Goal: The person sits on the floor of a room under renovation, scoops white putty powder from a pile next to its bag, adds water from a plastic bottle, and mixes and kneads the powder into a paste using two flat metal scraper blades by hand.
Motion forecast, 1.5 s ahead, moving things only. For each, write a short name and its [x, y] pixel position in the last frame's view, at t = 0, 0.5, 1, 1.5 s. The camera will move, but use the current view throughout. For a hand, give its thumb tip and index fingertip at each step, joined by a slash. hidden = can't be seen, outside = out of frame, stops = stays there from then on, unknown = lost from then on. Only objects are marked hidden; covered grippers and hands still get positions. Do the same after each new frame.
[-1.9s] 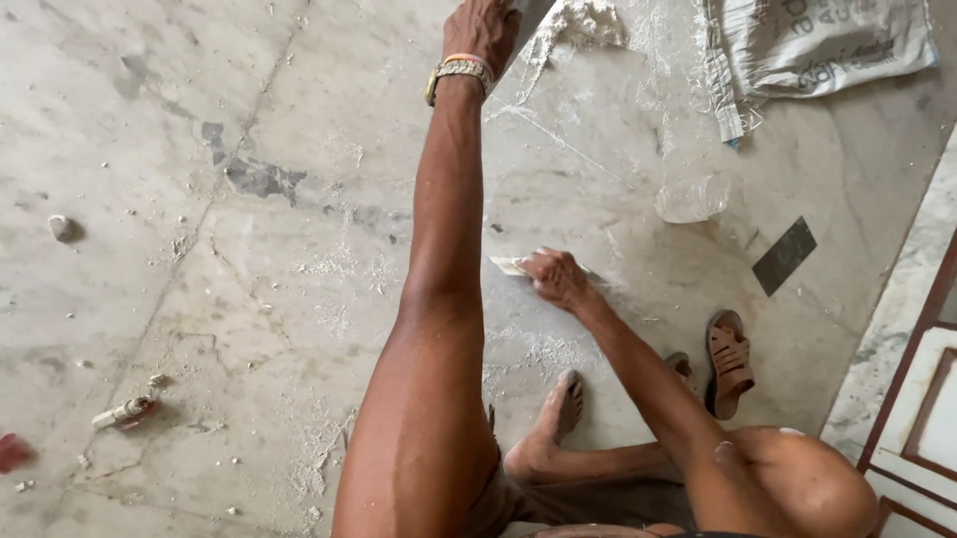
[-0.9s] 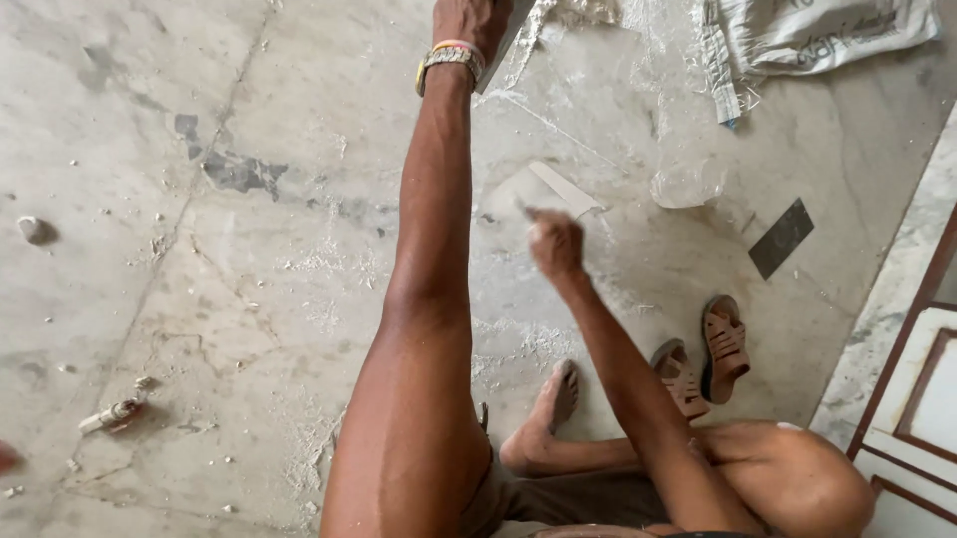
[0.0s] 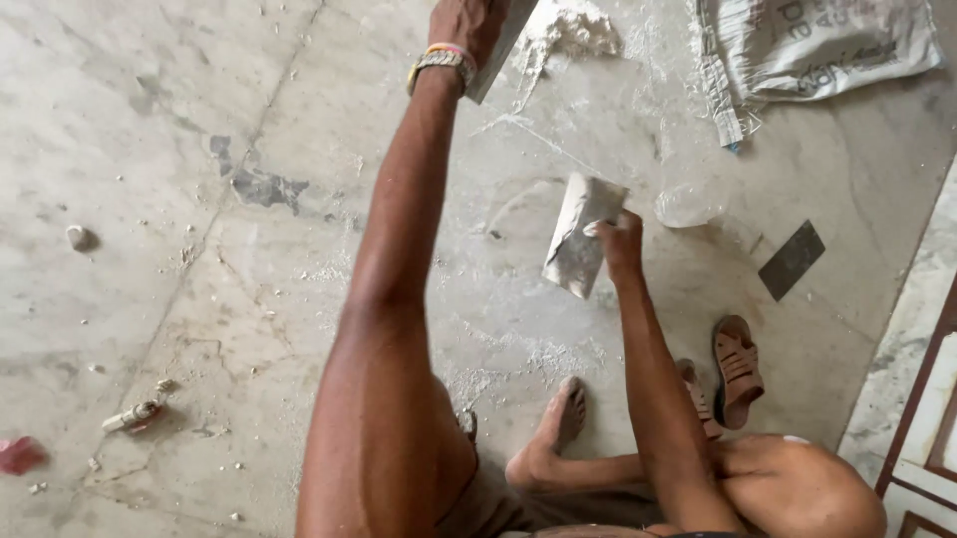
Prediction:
rectangular metal scraper blade: [501, 37] [483, 208] [482, 196] [492, 150]
wide metal scraper blade: [583, 233] [604, 196] [548, 214] [575, 227]
left hand: outside/[494, 8] [470, 207]/[470, 192] [472, 196]/[474, 185] [473, 158]/[476, 141]
right hand: [598, 224]/[592, 220] [625, 202]/[635, 185] [548, 227]/[550, 215] [594, 230]/[588, 217]

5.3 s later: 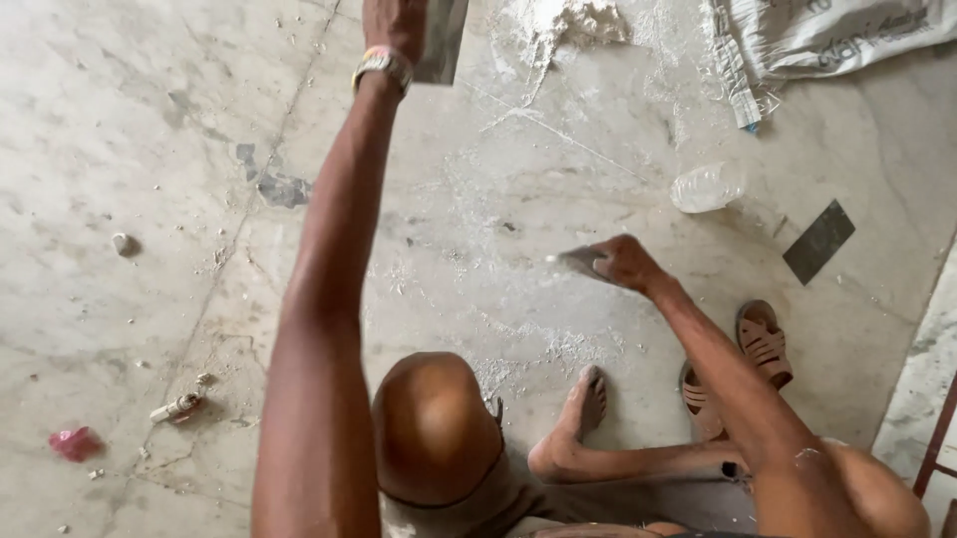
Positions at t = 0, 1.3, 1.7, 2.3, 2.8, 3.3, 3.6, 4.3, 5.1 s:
rectangular metal scraper blade: hidden [459, 241] [457, 223] [474, 224] [449, 241] [452, 205] [437, 213] [390, 283] [442, 267]
wide metal scraper blade: [583, 262] [572, 215] [520, 240] [556, 243] [608, 158] [569, 247] [611, 167] [584, 290] [528, 243]
right hand: [580, 267]/[570, 263] [595, 225]/[601, 213] [535, 251]/[531, 227] [567, 269]/[552, 234] [635, 173]/[635, 168] [572, 237]/[562, 227] [635, 171]/[643, 166] [586, 249]/[586, 229] [546, 242]/[540, 236]

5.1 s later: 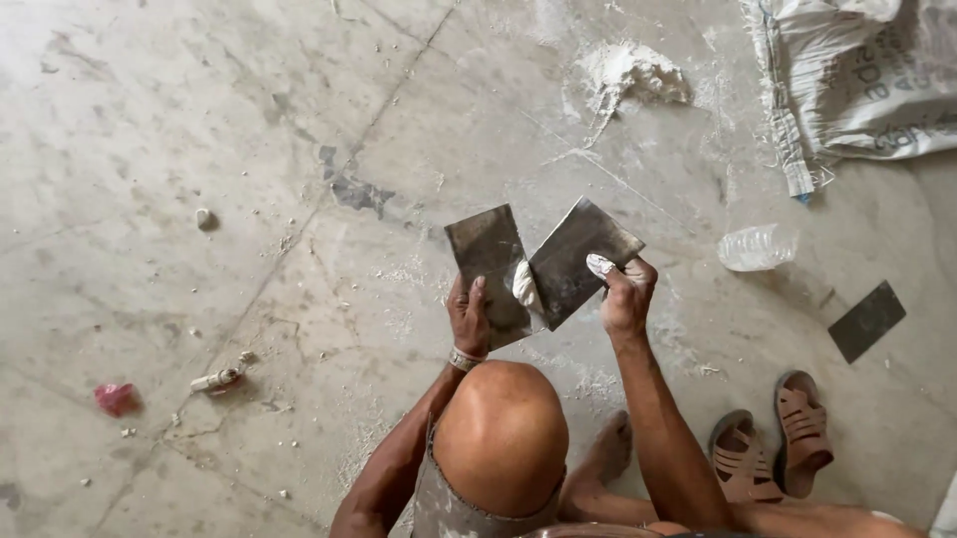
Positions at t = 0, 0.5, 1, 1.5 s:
rectangular metal scraper blade: [492, 275] [470, 235] [526, 303] [508, 250]
wide metal scraper blade: [580, 262] [550, 293] [596, 202] [623, 255]
left hand: [481, 279]/[483, 264] [459, 239]/[462, 232] [512, 287]/[521, 290] [490, 241]/[499, 236]
right hand: [598, 263]/[593, 256] [567, 286]/[555, 274] [614, 161]/[607, 147] [625, 224]/[620, 210]

